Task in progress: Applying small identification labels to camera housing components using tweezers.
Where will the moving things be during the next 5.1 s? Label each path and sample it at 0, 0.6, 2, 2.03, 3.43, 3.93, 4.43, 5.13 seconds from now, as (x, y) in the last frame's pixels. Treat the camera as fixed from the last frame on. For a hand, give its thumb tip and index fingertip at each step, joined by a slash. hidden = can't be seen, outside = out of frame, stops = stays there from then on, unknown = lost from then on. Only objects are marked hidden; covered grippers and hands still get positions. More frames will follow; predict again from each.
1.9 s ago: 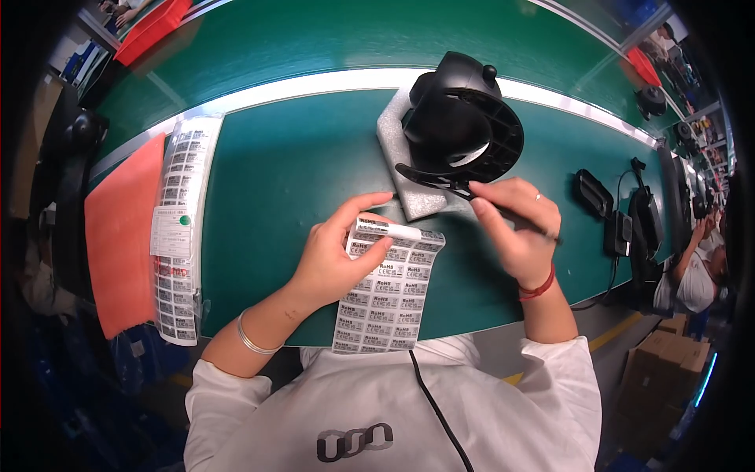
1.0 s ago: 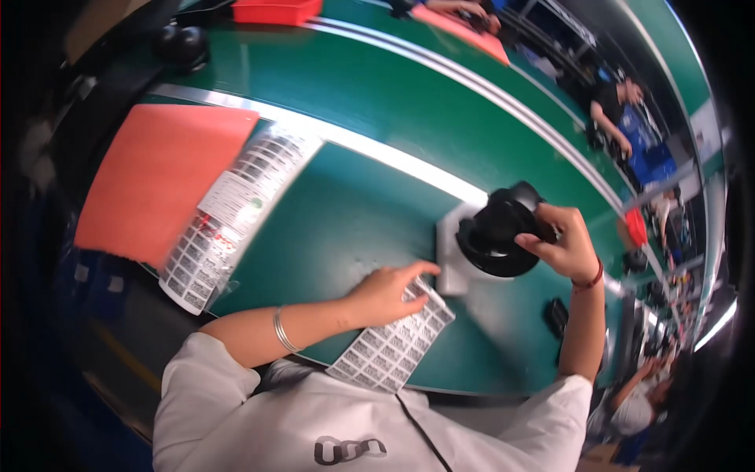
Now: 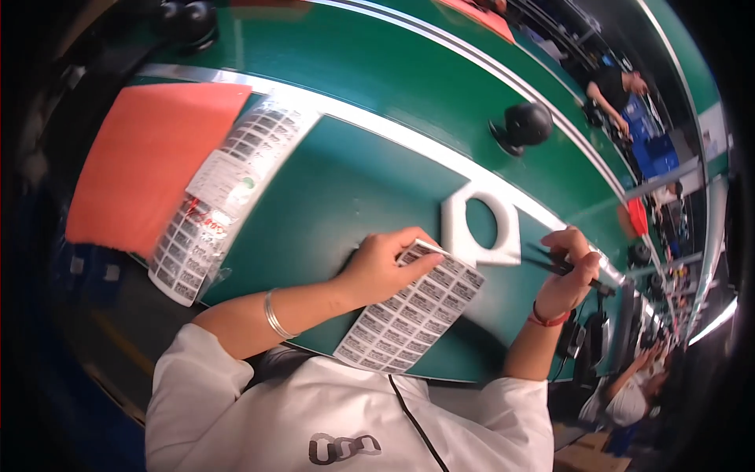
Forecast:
black camera housing: (197, 25) (197, 25) (197, 25) (197, 25) (197, 25) (310, 29) (407, 59) (513, 201)
sheet of small labels: (409, 310) (407, 306) (410, 326) (407, 326) (362, 243) (358, 249) (370, 268) (372, 306)
black tweezers: (569, 271) (498, 284) (469, 265) (466, 265) (359, 148) (353, 148) (367, 163) (397, 211)
small RoHS label: hidden hidden (458, 199) (454, 200) (359, 85) (343, 70) (357, 80) (428, 140)
left hand: (437, 261)/(430, 254) (422, 252)/(423, 237) (424, 269)/(445, 260) (425, 269)/(446, 260) (367, 179)/(361, 185) (351, 172)/(362, 177) (367, 175)/(373, 183) (397, 222)/(382, 229)
right hand: (587, 246)/(542, 237) (471, 290)/(479, 262) (462, 273)/(464, 260) (459, 272)/(461, 260) (293, 100)/(284, 88) (321, 65)/(321, 62) (420, 96)/(424, 91) (550, 214)/(548, 201)

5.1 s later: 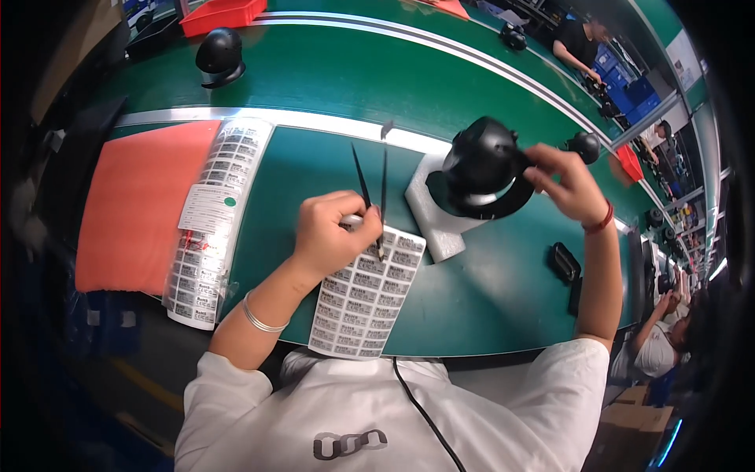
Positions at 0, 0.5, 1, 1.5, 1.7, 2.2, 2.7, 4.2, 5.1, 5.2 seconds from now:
black camera housing: (481, 168) (481, 194) (481, 194) (481, 194) (481, 194) (481, 195) (474, 200) hidden (473, 201) (471, 200)
sheet of small labels: (366, 295) (382, 325) (384, 340) (380, 328) (380, 315) (398, 307) (407, 320) hidden (403, 321) (403, 321)
black tweezers: (373, 201) (424, 255) (445, 267) (534, 261) (528, 284) (512, 298) (508, 293) (507, 283) (494, 287) (500, 288)
small RoHS label: (387, 129) (465, 214) (492, 221) (482, 227) (484, 249) (478, 256) (472, 252) (469, 248) (476, 247) (477, 246)
left hand: (374, 211)/(362, 220) (415, 279)/(402, 277) (420, 309)/(410, 297) (411, 280)/(403, 282) (415, 252)/(421, 225) (439, 227)/(431, 230) (447, 258)/(441, 259) unknown
right hand: (526, 174)/(523, 162) (450, 279)/(426, 294) (455, 290)/(431, 271) (539, 249)/(537, 220) (535, 273)/(526, 250) (519, 288)/(509, 277) (510, 279)/(505, 273) (506, 267)/(504, 258) (487, 276)/(490, 261) (495, 274)/(494, 256)

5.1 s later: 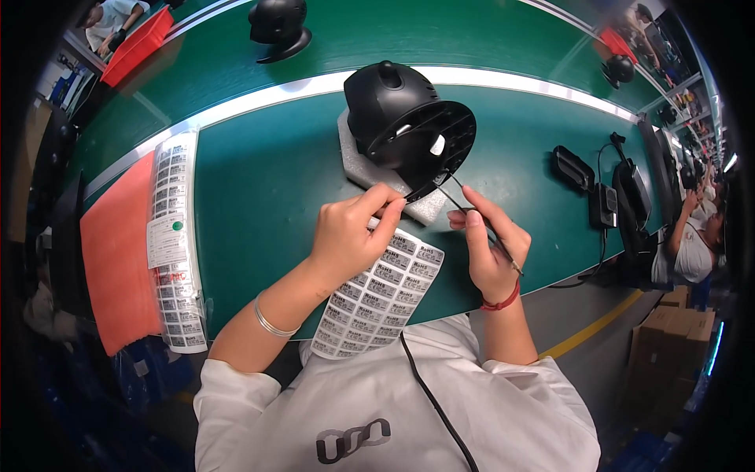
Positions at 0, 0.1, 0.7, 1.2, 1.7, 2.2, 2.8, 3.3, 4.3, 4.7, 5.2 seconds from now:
black camera housing: (278, 25) (278, 25) (278, 25) (278, 25) (278, 25) (278, 25) (278, 25) (411, 6) (519, 110) stops
sheet of small labels: (376, 293) (376, 293) (378, 292) (378, 293) (378, 295) (374, 290) (376, 312) (363, 304) (375, 295) (368, 292) (364, 299)
black tweezers: (479, 223) (487, 223) (493, 214) (499, 218) (469, 199) (500, 216) (512, 214) (526, 212) (545, 209) (532, 232) (460, 265)
small RoHS label: (441, 179) (442, 178) (438, 177) (444, 180) (449, 182) (448, 186) (418, 226) (410, 208) (409, 196) (403, 191) (409, 204)
left hand: (400, 203)/(396, 203) (401, 204)/(397, 203) (403, 201)/(397, 202) (400, 199)/(393, 203) (401, 198)/(394, 201) (408, 202)/(397, 186) (404, 228)/(399, 229) (390, 217)/(388, 215) (391, 202)/(389, 208) (385, 198)/(389, 205) (390, 204)/(395, 214)
right hand: (467, 212)/(465, 191) (475, 208)/(469, 185) (480, 205)/(478, 186) (497, 213)/(482, 204) (444, 183)/(448, 171) (462, 194)/(452, 193) (486, 171)/(480, 164) (418, 46)/(412, 37) (532, 188)/(527, 196) (519, 240)/(519, 215) (455, 255)/(442, 243)

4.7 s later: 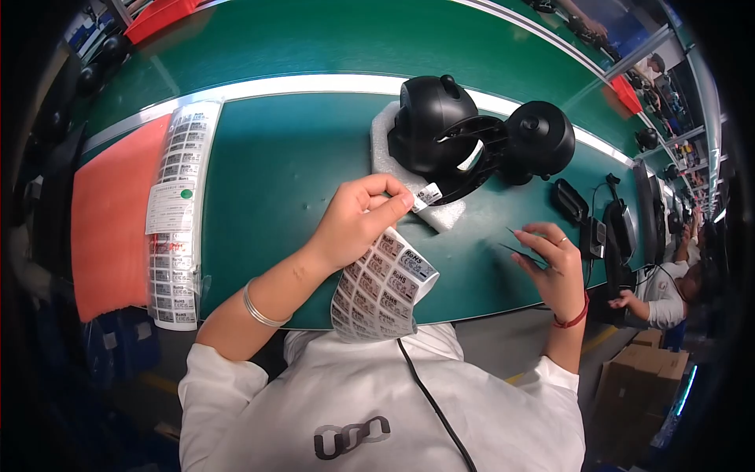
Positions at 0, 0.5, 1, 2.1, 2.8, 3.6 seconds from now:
black tweezers: (531, 251) (471, 269) (465, 275) (472, 271) (507, 248) (496, 242)
small RoHS label: (427, 196) (432, 209) (418, 221) (421, 230) (464, 203) (453, 198)
left hand: (410, 200)/(411, 207) (413, 206)/(415, 217) (414, 207)/(414, 227) (416, 214)/(422, 233) (428, 203)/(416, 206) (415, 204)/(405, 210)
right hand: (518, 257)/(521, 234) (467, 261)/(459, 247) (464, 270)/(456, 260) (453, 263)/(451, 259) (497, 234)/(492, 228) (482, 225)/(474, 212)

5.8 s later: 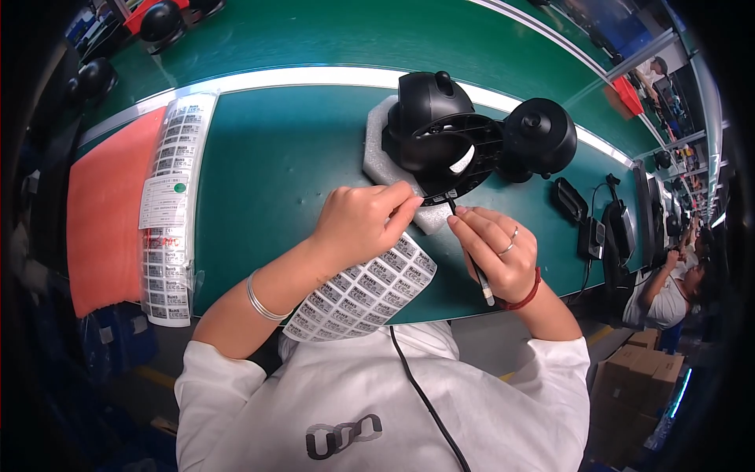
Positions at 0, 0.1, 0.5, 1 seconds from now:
left hand: (414, 200)/(402, 205) (414, 200)/(401, 206) (414, 201)/(400, 207) (432, 207)/(413, 202)

